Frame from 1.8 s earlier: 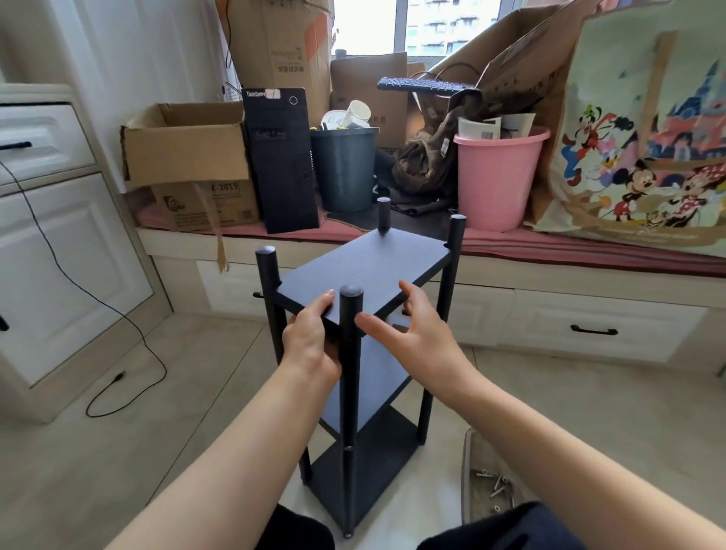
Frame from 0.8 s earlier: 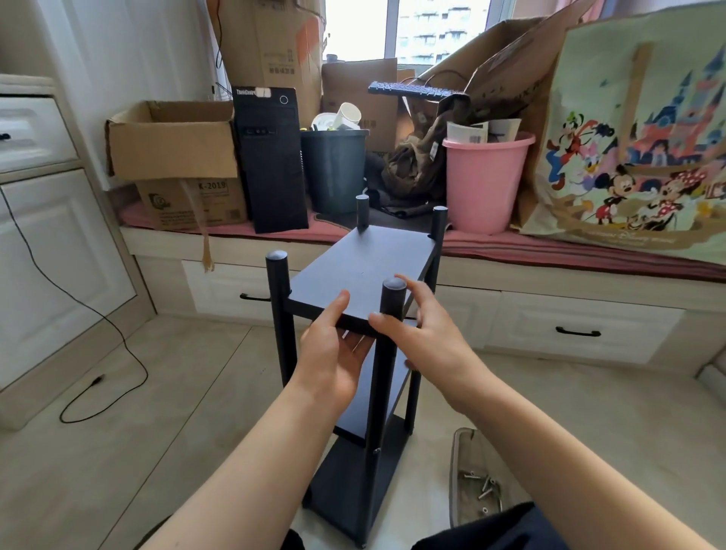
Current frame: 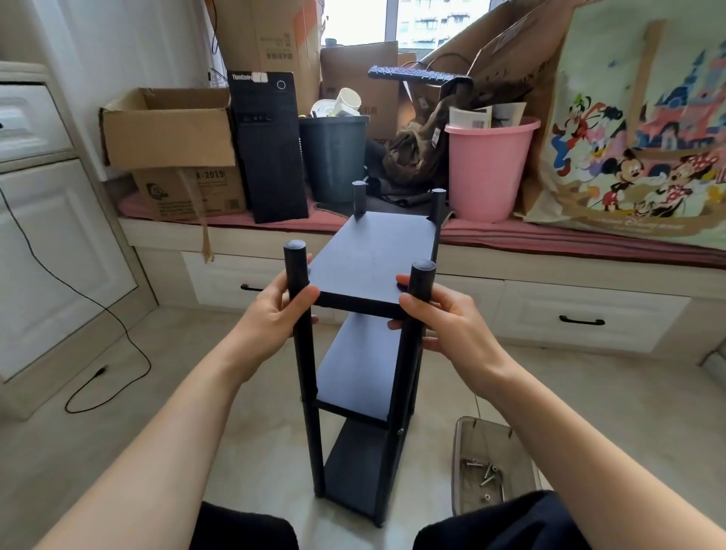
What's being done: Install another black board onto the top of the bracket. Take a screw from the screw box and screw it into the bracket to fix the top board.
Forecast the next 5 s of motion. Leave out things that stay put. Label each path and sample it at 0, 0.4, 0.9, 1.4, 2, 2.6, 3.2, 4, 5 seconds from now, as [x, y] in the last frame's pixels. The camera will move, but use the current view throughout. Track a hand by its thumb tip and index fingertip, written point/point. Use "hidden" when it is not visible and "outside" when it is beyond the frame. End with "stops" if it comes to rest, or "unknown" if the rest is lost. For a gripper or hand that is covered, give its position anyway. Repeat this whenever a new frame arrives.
black three-tier shelf rack: [363, 363] [369, 361] [363, 368] [366, 366] [366, 363] [359, 346] [348, 352] [351, 344] [420, 341]
left hand: [317, 285]/[315, 256] [328, 310]/[332, 271] [333, 314]/[338, 286] [371, 324]/[365, 284] [382, 287]/[367, 262] [320, 262]/[324, 262] [369, 279]/[372, 305] [444, 300]/[418, 267] [443, 295]/[418, 266]
right hand: [399, 294]/[394, 277] [425, 286]/[415, 276] [435, 279]/[426, 267] [447, 263]/[458, 270] [416, 288]/[404, 293] [433, 269]/[415, 276] [420, 257]/[409, 269] [449, 272]/[436, 273] [471, 466]/[469, 462]

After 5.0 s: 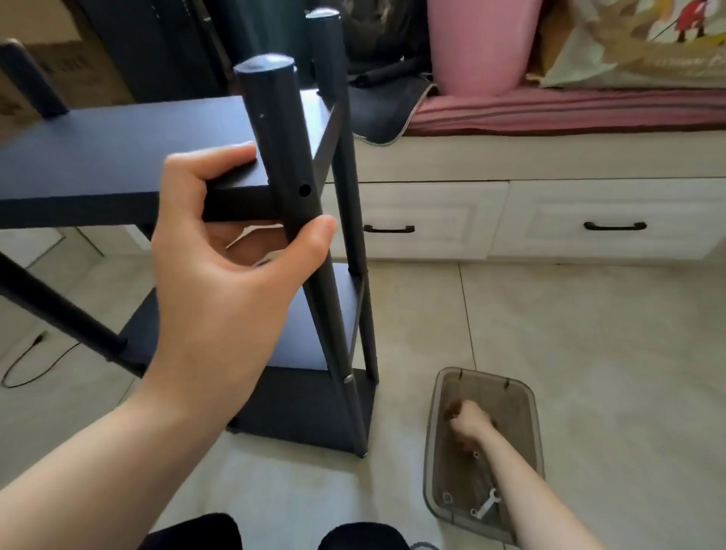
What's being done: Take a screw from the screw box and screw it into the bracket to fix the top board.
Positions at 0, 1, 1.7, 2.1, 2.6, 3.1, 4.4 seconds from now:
black three-tier shelf rack: [278, 323] [159, 335] [131, 342] [134, 338] [135, 346] [132, 343] [142, 341]
silver screw: hidden [443, 391] [333, 161] [330, 191] [321, 200] [315, 193] [321, 200]
left hand: [328, 216]/[260, 155] [343, 216]/[265, 150] [215, 185]/[147, 189] [261, 200]/[263, 180] [256, 190]/[249, 166] [253, 190]/[252, 169] [255, 191]/[258, 176]
right hand: [457, 420]/[456, 414] [446, 393]/[444, 388] [368, 177]/[351, 175] [361, 201]/[349, 199] [349, 217]/[337, 207] [334, 196]/[317, 190] [329, 203]/[328, 195]

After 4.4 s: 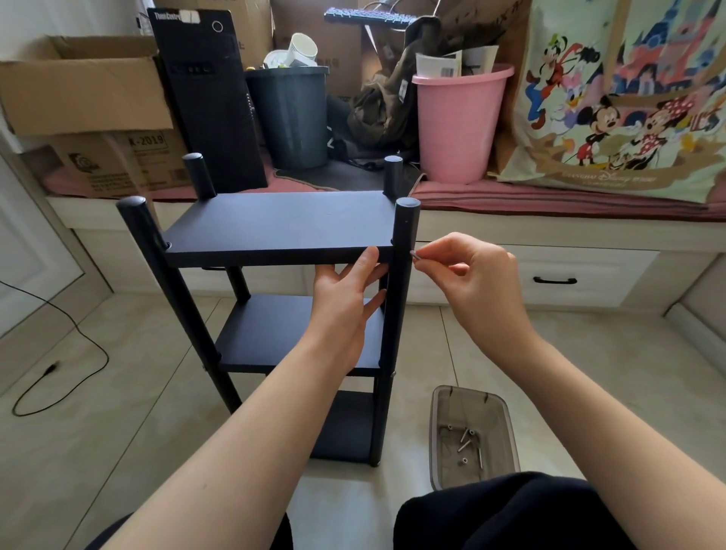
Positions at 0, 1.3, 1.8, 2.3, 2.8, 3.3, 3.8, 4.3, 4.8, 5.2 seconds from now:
black three-tier shelf rack: [295, 331] [294, 330] [293, 330] [291, 326] [305, 328] [302, 329] [307, 331] stops
left hand: [372, 250]/[365, 241] [372, 250]/[365, 240] [369, 248]/[364, 239] [348, 228]/[371, 236] [201, 205]/[211, 217] [207, 214]/[210, 213] [307, 227]/[315, 215] [314, 229]/[322, 215] stops
right hand: [419, 258]/[418, 254] [411, 252]/[422, 259] [412, 252]/[418, 256] [411, 246]/[410, 226] [413, 246]/[399, 221] [409, 250]/[395, 221] [407, 246]/[396, 223] [404, 250]/[411, 240] [404, 258]/[412, 255] [406, 253]/[411, 252]

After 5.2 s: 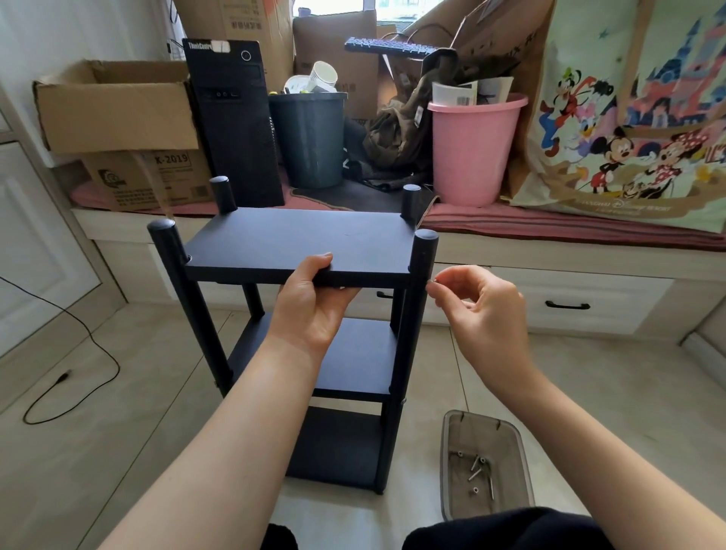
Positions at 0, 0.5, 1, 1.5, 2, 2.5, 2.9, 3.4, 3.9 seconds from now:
black three-tier shelf rack: [329, 358] [310, 351] [314, 350] [313, 350] [306, 355] [301, 357] [300, 353] [303, 352] [309, 352]
silver screw: [430, 282] [430, 282] [424, 283] [428, 282] [406, 293] stops
left hand: [338, 255]/[345, 243] [389, 268]/[387, 256] [386, 265]/[381, 252] [383, 266]/[378, 258] [360, 272]/[369, 270] [407, 310]/[382, 268] [409, 290]/[392, 259] stops
right hand: [428, 282]/[433, 281] [429, 280]/[433, 279] [425, 279]/[433, 281] [430, 280]/[432, 274] [405, 296]/[387, 255] [406, 294]/[385, 256] [416, 260]/[396, 258] [383, 247]/[369, 253] [397, 247]/[378, 255]

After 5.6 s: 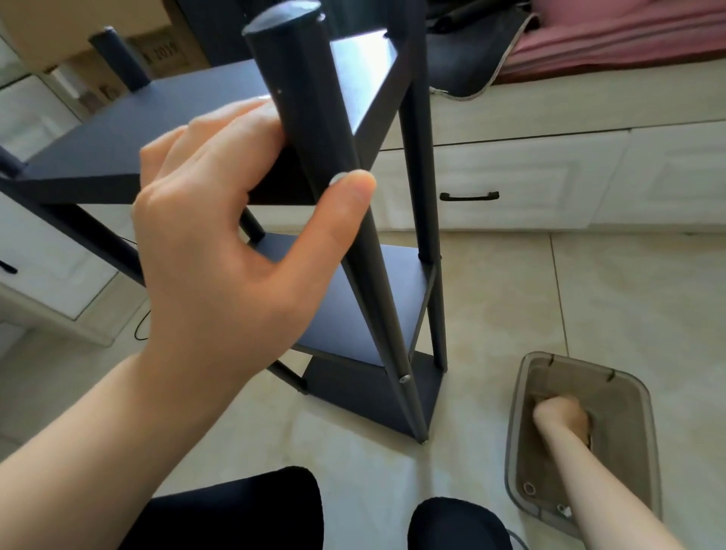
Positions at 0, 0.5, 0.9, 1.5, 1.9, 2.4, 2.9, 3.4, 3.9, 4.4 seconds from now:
black three-tier shelf rack: [338, 297] [335, 312] [295, 352] [227, 342] [79, 333] outside [143, 392] [226, 375] [217, 367] [178, 351]
silver screw: [339, 179] [348, 180] hidden hidden hidden hidden hidden hidden [114, 429] [96, 426]
small metal nut: hidden hidden [518, 321] [371, 239] [181, 184] outside [111, 309] [189, 351] [176, 370] [157, 386]
left hand: [357, 180]/[308, 126] [359, 158]/[346, 108] [371, 161]/[346, 133] [297, 155]/[273, 148] outside outside outside/[1, 355] [93, 428]/[118, 415] [118, 432]/[109, 424] [102, 434]/[113, 363]
right hand: [550, 410]/[554, 418] [538, 395]/[541, 394] [524, 325]/[514, 321] [370, 241]/[363, 249] [171, 181]/[184, 195] outside [102, 310]/[114, 308] [182, 350]/[191, 350] [172, 370]/[176, 376] [157, 384]/[158, 388]

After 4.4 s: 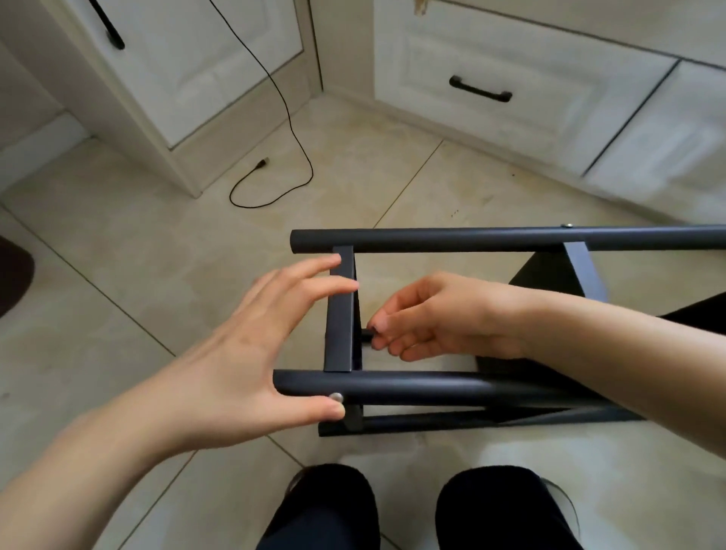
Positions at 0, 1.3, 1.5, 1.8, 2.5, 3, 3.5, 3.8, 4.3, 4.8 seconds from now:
silver screw: [337, 397] [330, 439] stops
small metal nut: [372, 330] [349, 383] [349, 386] hidden hidden hidden hidden hidden hidden hidden
left hand: [344, 414]/[362, 288] [353, 439]/[360, 375] [353, 440]/[360, 376] [351, 439]/[364, 378] [344, 447]/[365, 376] [350, 440]/[360, 343] [344, 444]/[358, 344] stops
right hand: [375, 329]/[369, 333] [339, 399]/[346, 401] [335, 403]/[346, 406] [333, 397]/[346, 408] [336, 401]/[350, 407] [330, 383]/[339, 402] [335, 385]/[340, 404] [326, 394]/[344, 413] [329, 395]/[349, 408] [331, 392]/[339, 401]

